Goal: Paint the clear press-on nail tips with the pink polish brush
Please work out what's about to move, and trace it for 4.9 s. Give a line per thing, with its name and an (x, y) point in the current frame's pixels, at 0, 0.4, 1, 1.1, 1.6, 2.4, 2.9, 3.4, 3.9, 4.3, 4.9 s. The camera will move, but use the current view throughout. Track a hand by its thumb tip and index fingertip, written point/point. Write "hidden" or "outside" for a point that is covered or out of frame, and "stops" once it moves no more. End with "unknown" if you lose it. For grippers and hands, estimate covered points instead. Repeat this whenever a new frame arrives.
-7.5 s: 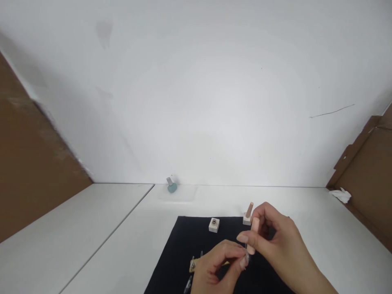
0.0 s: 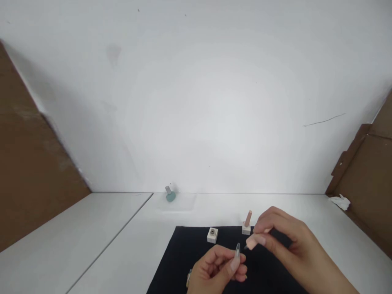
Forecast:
pink nail polish brush cap: (255, 239) (281, 203) (299, 201) (299, 201) (288, 203) (248, 242) (242, 246) (247, 232) (248, 230) (251, 228) (258, 219)
clear press-on nail tip on a peg: hidden (253, 264) (267, 281) (265, 282) stops
open white square polish bottle: (213, 235) (213, 235) (213, 235) (213, 235) (213, 235) (223, 233) (222, 235) (224, 242) (228, 236) (234, 243) (246, 243)
right hand: (255, 230)/(255, 243) (284, 200)/(281, 206) (306, 197)/(301, 203) (305, 197)/(300, 203) (293, 201)/(291, 202) (253, 249)/(244, 245) (246, 252)/(233, 242) (249, 230)/(248, 232) (252, 226)/(252, 231) (254, 224)/(252, 229) (260, 211)/(255, 221)

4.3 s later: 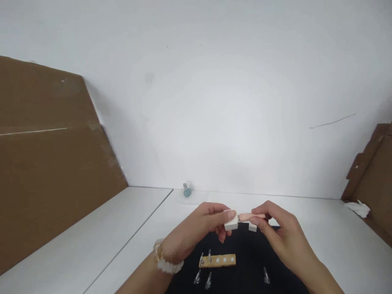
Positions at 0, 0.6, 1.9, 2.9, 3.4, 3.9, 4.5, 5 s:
pink nail polish brush cap: (250, 217) (257, 210) (262, 238) (253, 210) (272, 198) (268, 201) (269, 201) (279, 201)
clear press-on nail tip on a peg: (266, 275) (266, 275) (266, 275) (266, 275) (266, 275) (266, 275) (266, 275) (259, 253)
open white square polish bottle: (232, 221) (240, 221) (231, 219) (234, 210) (220, 228) stops
left hand: (240, 210)/(239, 227) (250, 225)/(245, 217) (228, 226)/(230, 214) (229, 213)/(241, 203) (221, 233)/(220, 226) (218, 232)/(219, 220) (262, 289)/(269, 277) (266, 254)/(263, 260)
right hand: (252, 213)/(252, 218) (258, 202)/(255, 213) (266, 239)/(261, 237) (255, 205)/(252, 208) (275, 194)/(273, 198) (271, 197)/(269, 201) (273, 198)/(270, 201) (283, 191)/(278, 202)

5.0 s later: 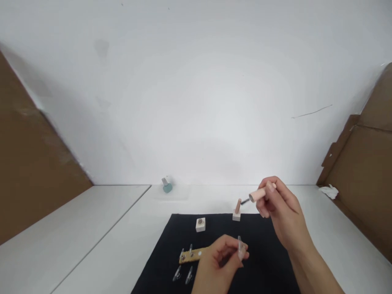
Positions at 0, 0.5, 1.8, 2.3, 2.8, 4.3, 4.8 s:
pink nail polish brush cap: (260, 194) (237, 219) (232, 223) (230, 233) (232, 234) (233, 230) (236, 220)
clear press-on nail tip on a peg: (240, 246) (216, 233) hidden hidden (229, 245) hidden hidden
left hand: (247, 246)/(245, 252) (215, 236)/(217, 241) unknown
right hand: (264, 183)/(259, 195) (236, 208)/(239, 216) (227, 210)/(234, 225) (223, 220)/(232, 238) (225, 220)/(236, 236) (226, 216)/(236, 232) (229, 211)/(238, 225)

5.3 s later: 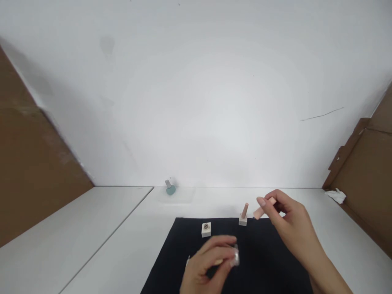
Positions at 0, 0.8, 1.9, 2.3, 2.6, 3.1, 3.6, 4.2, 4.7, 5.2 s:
pink nail polish brush cap: (263, 209) (289, 212) (289, 210) (286, 209) (285, 209) (287, 209) (287, 209) (284, 210) stops
clear press-on nail tip on a peg: (236, 255) (228, 256) (225, 255) (224, 253) (224, 253) (238, 252) stops
gold nail tip holder strip: (217, 262) (217, 262) (217, 262) (217, 262) (218, 260) (235, 256) (234, 256) (238, 257) stops
left hand: (229, 248)/(229, 254) (222, 256)/(228, 262) (219, 256)/(225, 260) (217, 257)/(226, 260) (216, 263)/(224, 252) (230, 259)/(238, 258) (229, 256)/(236, 258) (232, 260)/(240, 262) (232, 255)/(240, 259) (231, 256)/(239, 262)
right hand: (257, 197)/(262, 214) (287, 195)/(287, 214) (289, 192)/(288, 211) (285, 192)/(286, 211) (285, 192)/(285, 211) (286, 192)/(286, 211) (285, 192)/(287, 211) (281, 193)/(282, 213) stops

